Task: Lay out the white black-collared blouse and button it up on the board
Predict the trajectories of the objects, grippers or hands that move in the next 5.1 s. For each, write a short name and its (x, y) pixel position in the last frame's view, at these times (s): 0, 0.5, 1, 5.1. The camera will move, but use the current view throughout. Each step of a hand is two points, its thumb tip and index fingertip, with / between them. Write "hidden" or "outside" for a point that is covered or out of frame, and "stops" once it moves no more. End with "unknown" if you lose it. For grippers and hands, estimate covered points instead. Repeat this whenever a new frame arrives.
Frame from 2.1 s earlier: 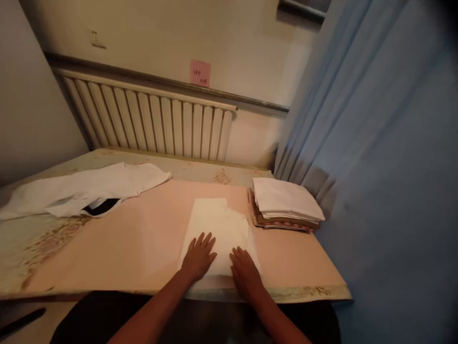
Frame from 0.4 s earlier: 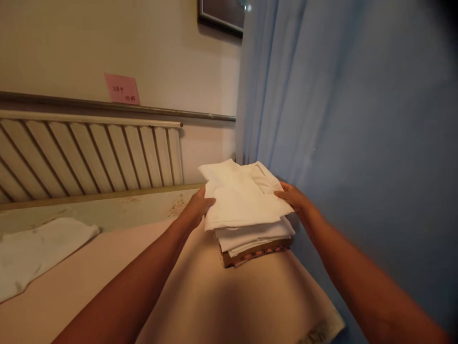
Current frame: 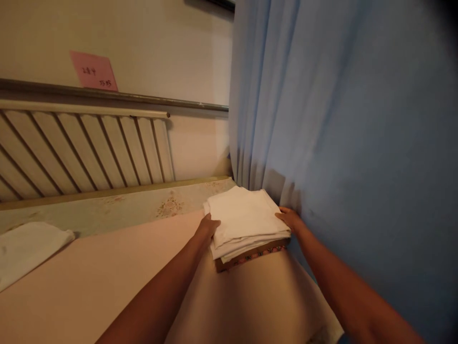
white blouse with black collar: (21, 255) (21, 255) (21, 255) outside
left hand: (223, 223)/(221, 215) (225, 225)/(220, 217) (179, 272)/(179, 262) outside
right hand: (274, 214)/(272, 210) (254, 204)/(252, 197) (246, 225)/(244, 213) unknown

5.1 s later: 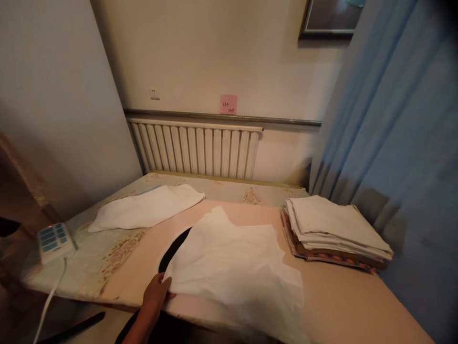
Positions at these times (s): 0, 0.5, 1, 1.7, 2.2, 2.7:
white blouse with black collar: (229, 268) (229, 270) (221, 264) (223, 263) (232, 271) (238, 275)
left hand: (171, 275)/(170, 273) (164, 269)/(158, 265) (167, 268)/(163, 264) (168, 270)/(164, 264) (171, 261)/(166, 256) (183, 267)/(181, 259)

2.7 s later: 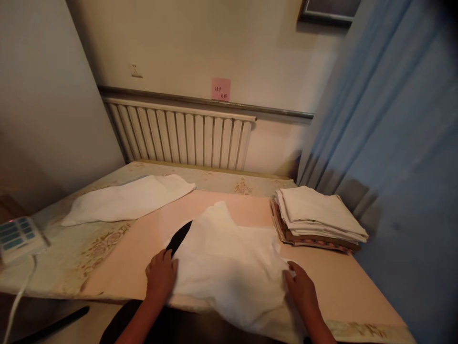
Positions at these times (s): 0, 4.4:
white blouse with black collar: (229, 263) (228, 245)
left hand: (173, 258)/(171, 250) (213, 317)/(223, 295)
right hand: (287, 271)/(286, 264) (297, 279)/(298, 274)

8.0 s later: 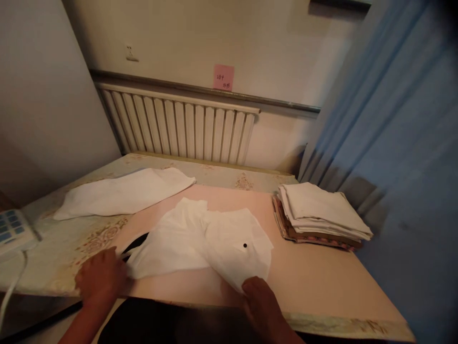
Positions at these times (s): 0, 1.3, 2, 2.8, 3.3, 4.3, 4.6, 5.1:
left hand: (127, 257)/(123, 249) (173, 260)/(172, 251) stops
right hand: (250, 298)/(245, 298) (275, 254)/(269, 249) (276, 245)/(270, 242) (272, 238)/(266, 235) (251, 289)/(251, 284) (254, 214)/(251, 215) (249, 216)/(246, 211) (233, 269)/(227, 254)

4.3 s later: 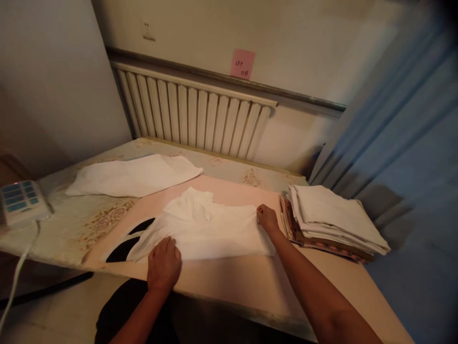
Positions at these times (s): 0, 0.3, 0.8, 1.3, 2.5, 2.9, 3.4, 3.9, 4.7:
white blouse with black collar: (200, 229) (200, 228) (200, 228) (200, 228) (213, 250) (209, 249) (202, 250) (201, 245) (212, 236)
left hand: (175, 248)/(175, 239) (175, 248)/(175, 239) (175, 248)/(176, 239) (176, 247)/(176, 239) (150, 254)/(149, 248) (148, 253)/(150, 247) (149, 253)/(153, 247) (148, 248)/(153, 246) (164, 237)/(166, 232)
right hand: (261, 212)/(257, 212) (255, 213)/(252, 207) (234, 264)/(229, 248) (273, 239)/(271, 236) (276, 256)/(273, 257) (231, 220)/(228, 221) (216, 211)/(215, 210) (218, 188)/(216, 189) (196, 248)/(189, 237)

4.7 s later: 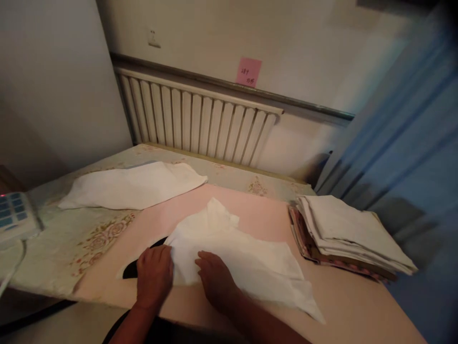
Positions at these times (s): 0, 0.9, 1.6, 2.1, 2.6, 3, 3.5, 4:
left hand: (170, 257)/(172, 250) (179, 254)/(178, 249) (180, 255)/(179, 243) (179, 254)/(179, 243) (180, 255)/(180, 243) (181, 254)/(180, 243) (179, 254)/(180, 245) (165, 271)/(169, 258)
right hand: (205, 270)/(198, 257) (281, 238)/(278, 239) (259, 285)/(262, 263) (313, 281)/(307, 270) (249, 310)/(250, 282) (266, 303)/(265, 279) (307, 308)/(302, 294) (306, 309)/(302, 295)

